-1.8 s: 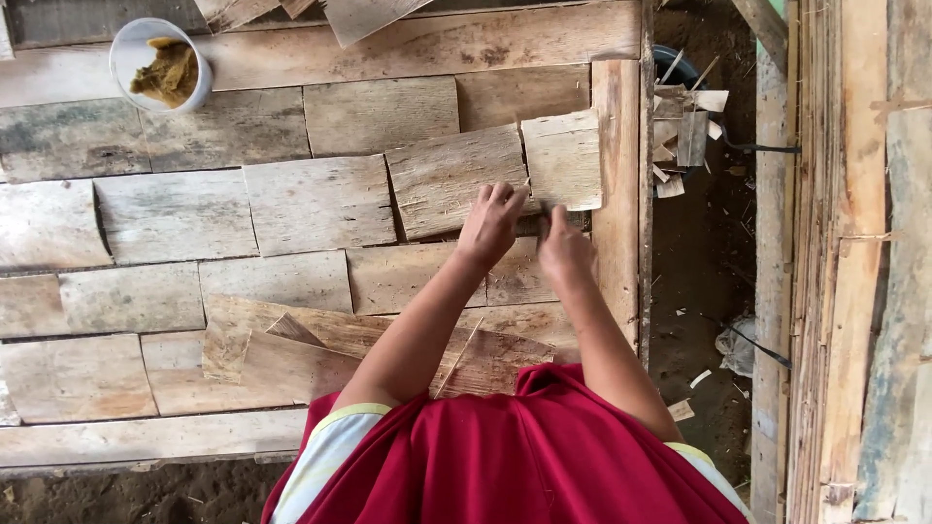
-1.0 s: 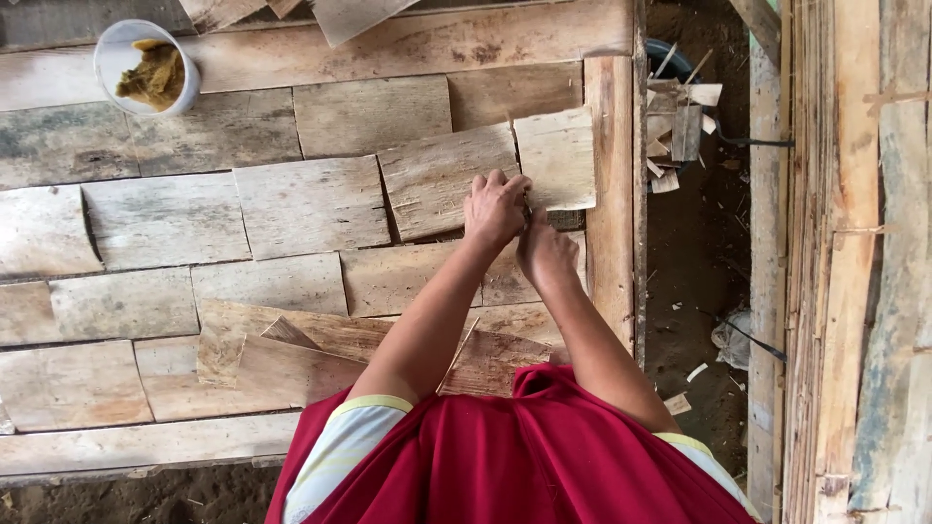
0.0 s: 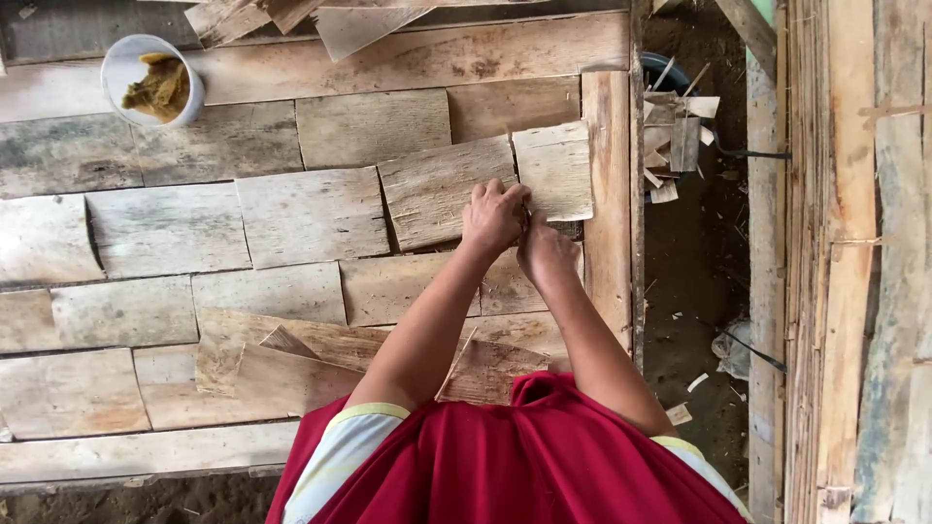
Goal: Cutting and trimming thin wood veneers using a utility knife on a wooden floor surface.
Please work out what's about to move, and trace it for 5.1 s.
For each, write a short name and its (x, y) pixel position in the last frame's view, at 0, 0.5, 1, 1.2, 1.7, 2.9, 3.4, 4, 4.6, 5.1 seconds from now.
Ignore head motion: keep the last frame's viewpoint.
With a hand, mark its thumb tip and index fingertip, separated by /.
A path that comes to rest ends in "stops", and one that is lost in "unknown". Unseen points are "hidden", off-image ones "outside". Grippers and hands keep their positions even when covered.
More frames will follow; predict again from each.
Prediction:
red utility knife: (524, 230) (527, 242) (587, 228) (593, 232) (583, 223) (532, 218) (532, 222) (541, 228) (529, 207) (514, 189)
rectangular wood veneer sheet: (447, 191) (446, 190) (450, 190) (449, 191) (456, 192) (455, 210) (454, 210) (452, 210) (448, 209) (443, 207)
small pale square veneer piece: (553, 172) (553, 172) (556, 173) (556, 170) (608, 180) stops
left hand: (515, 217)/(524, 198) (517, 215)/(524, 198) (514, 215)/(522, 194) (509, 217)/(520, 193) (472, 212)/(476, 193) (488, 255)/(473, 216) (485, 255)/(474, 217) (456, 227)/(451, 187) (459, 226)/(449, 188) (455, 227)/(444, 184)
right hand: (527, 238)/(533, 226) (530, 250)/(532, 247) (571, 211)/(595, 210) (582, 209)/(600, 206) (560, 204)/(577, 204) (513, 203)/(523, 197) (515, 205)/(521, 202) (515, 219)/(527, 205) (510, 193)/(514, 187) (500, 195)/(506, 179)

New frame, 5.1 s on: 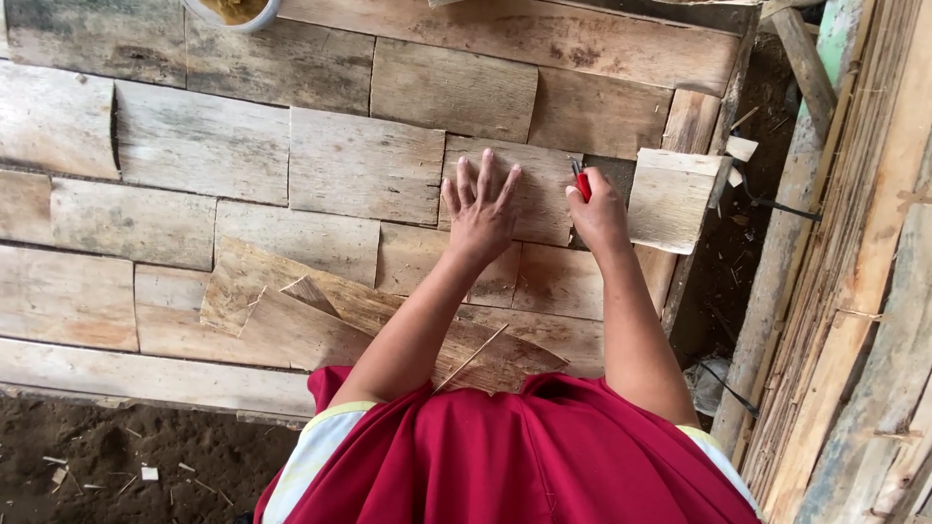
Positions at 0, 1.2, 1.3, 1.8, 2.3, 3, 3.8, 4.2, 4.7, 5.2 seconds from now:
red utility knife: (584, 191) (573, 187) (564, 175) (546, 160) (548, 159) (562, 159) (624, 169) (667, 186) (561, 163) (601, 183)
left hand: (515, 213)/(515, 167) (528, 235)/(521, 172) (528, 235)/(519, 173) (537, 232)/(518, 176) stops
right hand: (569, 193)/(577, 178) (543, 173)/(541, 162) (528, 167)/(528, 154) (499, 150)/(504, 146) (501, 152)/(504, 145) (519, 152)/(522, 152) (586, 158)/(582, 159) (626, 170)/(624, 165) (524, 163)/(536, 146) (587, 171)/(593, 167)

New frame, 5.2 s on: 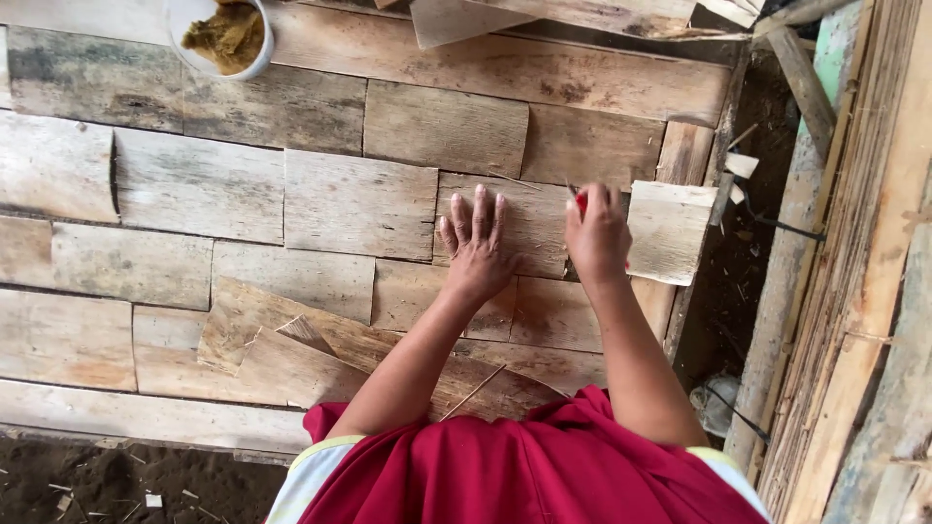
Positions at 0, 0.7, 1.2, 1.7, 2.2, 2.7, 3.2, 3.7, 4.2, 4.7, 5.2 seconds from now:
red utility knife: (590, 215) (579, 242) (575, 258) (594, 255) (532, 289) (494, 276) (495, 275) (496, 278) (512, 275) (533, 278) (551, 277)
left hand: (524, 259)/(499, 197) (526, 261)/(502, 199) (529, 279)/(522, 235) (487, 257)/(512, 232) (481, 238)/(477, 215) (478, 231)/(479, 219) (477, 225)/(480, 213) (474, 223)/(481, 212) (473, 227)/(481, 209) (472, 237)/(474, 208) (475, 246)/(472, 205)
right hand: (576, 203)/(582, 200) (563, 242)/(578, 213) (558, 264)/(574, 230) (584, 265)/(595, 245) (501, 283)/(502, 269) (470, 272)/(461, 259) (467, 272)/(462, 258) (476, 280)/(471, 272) (488, 277)/(482, 271) (510, 275)/(509, 274) (527, 277)/(526, 274)

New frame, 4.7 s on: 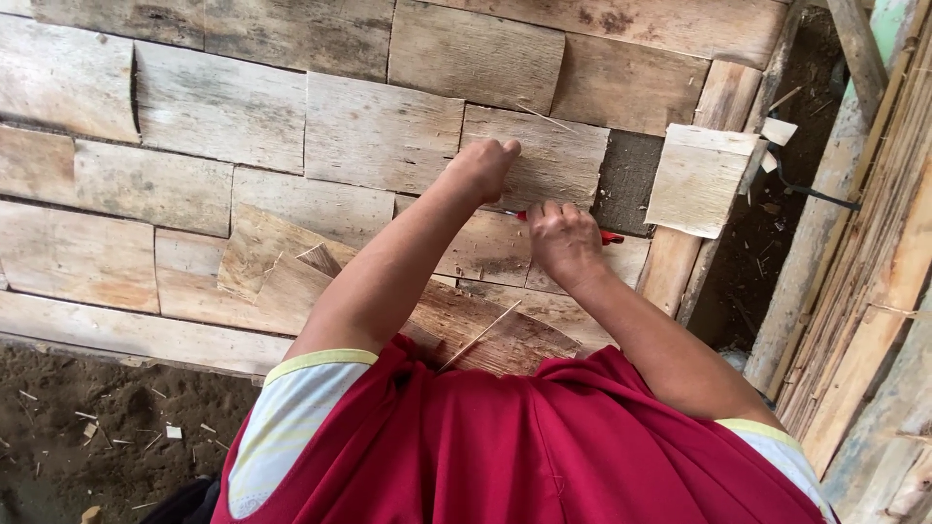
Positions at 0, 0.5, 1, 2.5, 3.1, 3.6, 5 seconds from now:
red utility knife: (565, 227) (584, 227) (603, 232) (591, 237) (594, 239) (574, 233) (645, 236)
left hand: (501, 187)/(506, 156) (504, 195)/(506, 151) (501, 194)/(498, 152) (507, 198)/(502, 151) (508, 192)/(503, 153) (498, 182)/(499, 154) (500, 164)/(504, 155)
right hand: (541, 223)/(540, 222) (558, 226)/(558, 224) (579, 226)/(579, 227) (564, 227)/(565, 227) (561, 234)/(562, 230) (544, 233)/(552, 216) (618, 227)/(604, 249)

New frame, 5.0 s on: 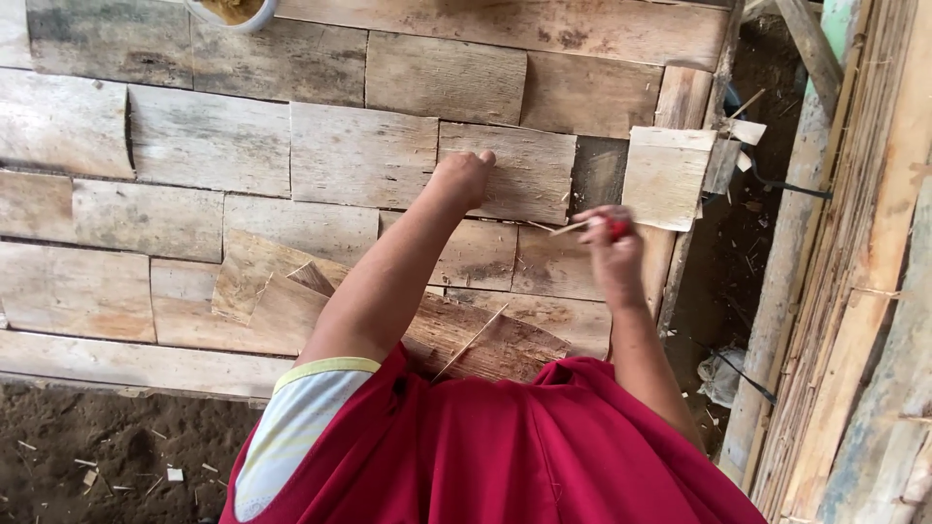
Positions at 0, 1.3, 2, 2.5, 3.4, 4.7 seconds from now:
red utility knife: (616, 229) (612, 206) (574, 197) (572, 200) (679, 206) (692, 248)
long thin veneer strip: (569, 227) (645, 192) (645, 192) (645, 192) hidden (721, 213)
left hand: (477, 176)/(480, 167) (496, 184)/(485, 169) (502, 180)/(510, 128) (511, 178)/(514, 130) (512, 184)/(526, 136) (556, 281)/(575, 258)
right hand: (589, 223)/(579, 245) (597, 206)/(608, 189) (557, 197)/(578, 166) (557, 201)/(576, 169) (670, 198)/(679, 199) (678, 222)/(689, 223)

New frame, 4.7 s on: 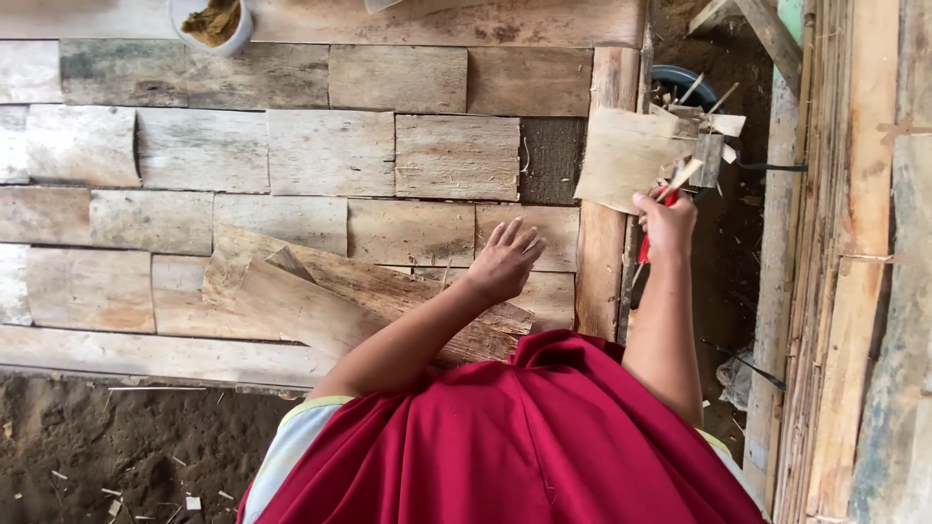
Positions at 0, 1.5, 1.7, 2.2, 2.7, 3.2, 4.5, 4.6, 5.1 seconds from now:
red utility knife: (657, 221) (635, 289) (639, 298) (659, 241) (616, 206) (535, 180) (532, 217) (534, 211) (526, 183)
rectangular wood veneer sheet: (457, 157) (457, 157) (457, 157) (457, 157) (457, 157) (444, 150) (436, 143) stops
small pale square veneer piece: (629, 160) (588, 260) (598, 252) (650, 184) (664, 109) (664, 109) hidden hidden hidden
long thin veneer strip: (676, 182) (587, 264) (604, 260) (666, 186) hidden hidden hidden hidden hidden
left hand: (528, 266)/(543, 242) (572, 268)/(565, 245) (574, 259)/(570, 243) (606, 196)/(615, 199) (548, 192)/(561, 172) (495, 182)/(490, 144) (499, 180)/(499, 141) stops
right hand: (638, 198)/(649, 197) (607, 292)/(624, 271) (618, 287)/(634, 271) (658, 217)/(668, 221) (595, 191)/(603, 185) (524, 186)/(538, 182) (518, 198)/(538, 187) (525, 186)/(541, 176) (513, 162)/(531, 154)

